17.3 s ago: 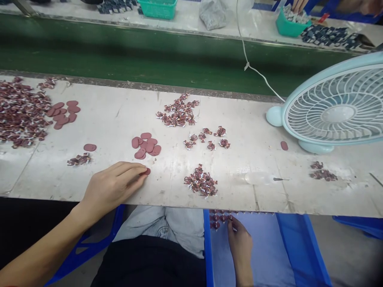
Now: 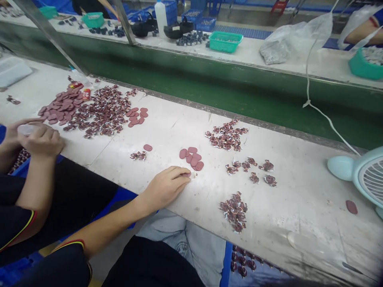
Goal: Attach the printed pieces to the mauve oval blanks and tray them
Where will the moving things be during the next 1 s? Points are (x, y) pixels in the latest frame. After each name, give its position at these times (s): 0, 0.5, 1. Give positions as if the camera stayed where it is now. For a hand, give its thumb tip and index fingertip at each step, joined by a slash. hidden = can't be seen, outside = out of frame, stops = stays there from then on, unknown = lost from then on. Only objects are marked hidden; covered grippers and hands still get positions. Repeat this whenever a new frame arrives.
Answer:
small pile of mauve oval blanks: (191, 158) (195, 164) (201, 166)
left hand: (185, 180)/(192, 181) (190, 195)/(200, 182) (189, 191)/(203, 186)

